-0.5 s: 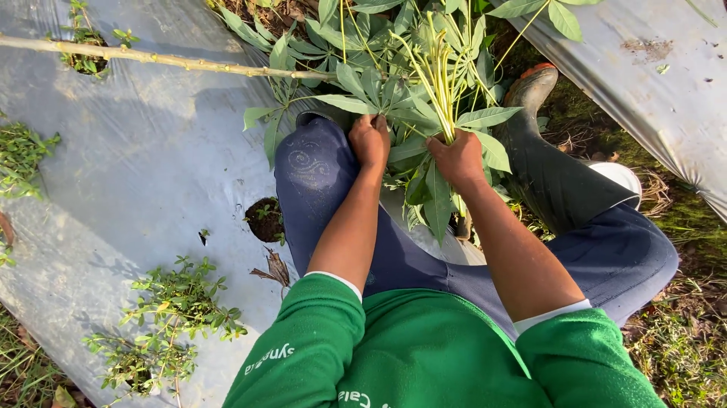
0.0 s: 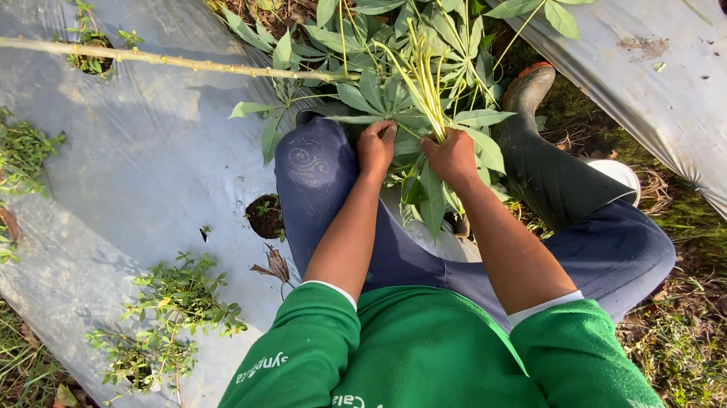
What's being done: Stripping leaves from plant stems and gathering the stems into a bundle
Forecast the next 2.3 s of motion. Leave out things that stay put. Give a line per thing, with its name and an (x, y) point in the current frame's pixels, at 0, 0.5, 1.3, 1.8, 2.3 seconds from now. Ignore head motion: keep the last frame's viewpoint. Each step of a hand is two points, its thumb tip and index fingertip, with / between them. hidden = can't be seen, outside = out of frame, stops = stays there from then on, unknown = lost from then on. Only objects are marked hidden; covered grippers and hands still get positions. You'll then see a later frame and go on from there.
bundle of green leaf stems: (431, 96) (458, 94) (462, 103) (474, 157) (469, 157)
left hand: (394, 128)/(395, 126) (391, 129)/(395, 134) (396, 133)/(393, 130) (472, 144)/(456, 130) (493, 164)/(484, 153)
right hand: (422, 145)/(426, 146) (446, 141)/(449, 143) (450, 143)/(449, 150) (448, 162)/(448, 180) (447, 178)/(452, 190)

